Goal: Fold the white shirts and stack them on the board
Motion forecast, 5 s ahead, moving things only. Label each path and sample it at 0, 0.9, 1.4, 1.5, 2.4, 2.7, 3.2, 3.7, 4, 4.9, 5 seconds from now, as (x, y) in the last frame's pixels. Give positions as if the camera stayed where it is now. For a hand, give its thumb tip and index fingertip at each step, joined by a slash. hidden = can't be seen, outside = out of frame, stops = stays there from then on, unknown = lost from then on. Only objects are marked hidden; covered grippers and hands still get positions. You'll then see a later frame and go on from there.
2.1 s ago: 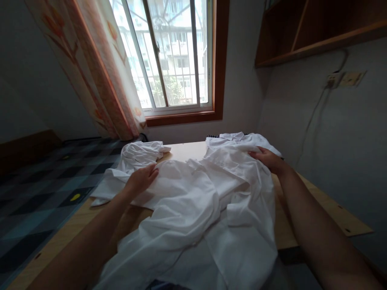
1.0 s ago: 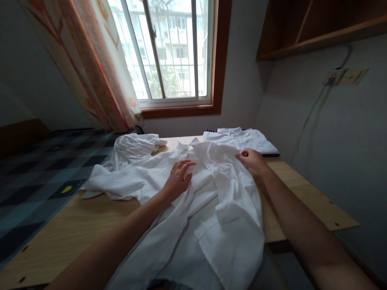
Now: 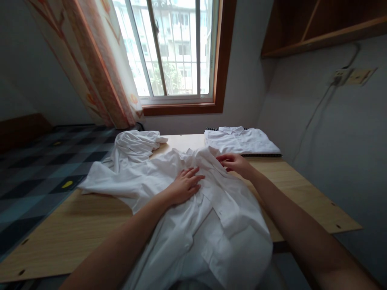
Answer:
white button-up shirt: (197, 211) (195, 209) (192, 210) (192, 210) (194, 208) (194, 209) (195, 211) (195, 209) (198, 208) (187, 202) (187, 202)
left hand: (200, 186)/(205, 178) (189, 175)/(190, 179) (180, 176)/(180, 179) (181, 176)/(181, 179) (188, 177)/(191, 179) (189, 176)/(191, 178) (188, 175)/(188, 178) (196, 162)/(190, 147) (206, 168)/(198, 164) (177, 149)/(171, 146) (173, 149)/(167, 146)
right hand: (219, 164)/(216, 160) (231, 147)/(230, 157) (234, 177)/(241, 185) (226, 165)/(230, 171) (236, 143)/(239, 145) (239, 140)/(240, 144) (237, 142)/(238, 142) (236, 143)/(235, 143) (237, 141)/(236, 140) (223, 159)/(220, 164) (221, 161)/(216, 162)

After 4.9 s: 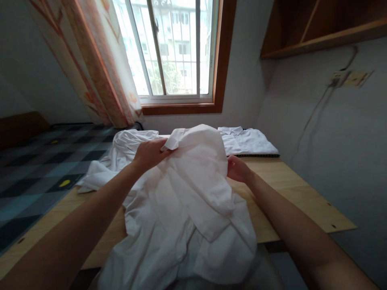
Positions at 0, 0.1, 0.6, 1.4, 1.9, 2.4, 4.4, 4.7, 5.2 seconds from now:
white button-up shirt: (184, 201) (185, 201) (201, 207) (198, 208) (188, 200) (202, 206) (193, 226) (194, 220) (196, 222)
left hand: (175, 148)/(169, 145) (171, 148)/(165, 145) (159, 154)/(153, 148) (137, 150)/(129, 146) (133, 142)/(120, 140) (179, 150)/(178, 136) (176, 186)/(180, 187) (182, 159)/(187, 158) (180, 177)/(183, 177)
right hand: (221, 159)/(218, 163) (219, 161)/(214, 162) (233, 144)/(248, 152) (254, 171)/(261, 171) (318, 140)/(318, 138) (264, 151)/(262, 144) (234, 194)/(233, 192) (203, 168)/(202, 171) (211, 186)/(209, 187)

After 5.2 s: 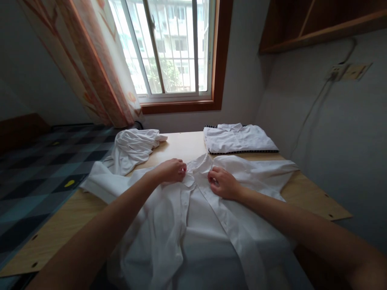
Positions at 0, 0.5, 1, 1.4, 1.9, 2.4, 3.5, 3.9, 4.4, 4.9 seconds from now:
white button-up shirt: (200, 216) (200, 214) (201, 208) (201, 210) (200, 214) (197, 215) (196, 216) (197, 217) (196, 215) (198, 211)
right hand: (212, 182)/(210, 182) (202, 170)/(197, 170) (205, 158)/(203, 157) (205, 161)/(203, 153) (203, 162)/(200, 154) (194, 172)/(198, 177) unknown

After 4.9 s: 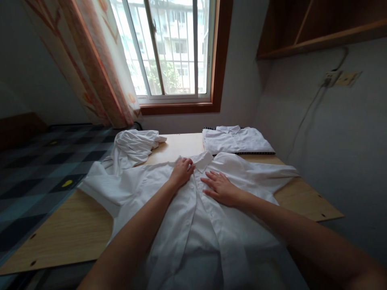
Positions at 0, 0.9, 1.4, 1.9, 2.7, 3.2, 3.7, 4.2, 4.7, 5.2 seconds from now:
left hand: (193, 166)/(193, 167) (187, 169)/(187, 170) (191, 166)/(193, 162) (211, 191)/(210, 173) (209, 197)/(208, 172) (210, 197)/(206, 170) (210, 196)/(205, 170) (210, 196)/(205, 170) (210, 193)/(205, 170) (181, 160)/(185, 158)
right hand: (204, 188)/(201, 177) (237, 161)/(242, 163) (241, 158)/(240, 155) (211, 178)/(210, 168) (242, 169)/(241, 161) (206, 171)/(207, 162) (231, 169)/(229, 161) (213, 193)/(210, 180) (227, 199)/(220, 190) (200, 164)/(201, 165)

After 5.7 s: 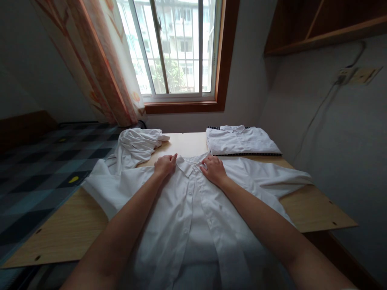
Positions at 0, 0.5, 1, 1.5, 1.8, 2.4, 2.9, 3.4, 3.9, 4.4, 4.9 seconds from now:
left hand: (177, 155)/(175, 164) (181, 154)/(175, 163) (182, 156)/(177, 163) (180, 157)/(179, 156) (190, 165)/(191, 165) (189, 157)/(188, 159) (195, 162)/(198, 158) (201, 171)/(198, 159) (202, 171)/(194, 157) (196, 167)/(197, 160) (192, 172)/(194, 165)
right hand: (201, 167)/(202, 164) (194, 168)/(191, 166) (192, 171)/(191, 167) (202, 163)/(196, 161) (206, 162)/(200, 161) (200, 166)/(195, 163) (209, 161)/(205, 157) (200, 166)/(204, 157) (202, 167)/(200, 158) (199, 168)/(197, 161) (200, 168)/(197, 162)

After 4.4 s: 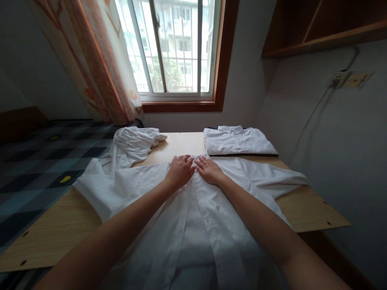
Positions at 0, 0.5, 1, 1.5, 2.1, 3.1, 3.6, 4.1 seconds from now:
left hand: (193, 167)/(195, 160) (189, 172)/(192, 165) (175, 163)/(177, 162) (166, 177)/(168, 168) (144, 172)/(138, 171) (168, 165)/(168, 168) (175, 181)/(173, 170) (163, 177)/(163, 167)
right hand: (197, 168)/(195, 161) (197, 168)/(195, 162) (193, 169)/(185, 166) (189, 173)/(181, 171) stops

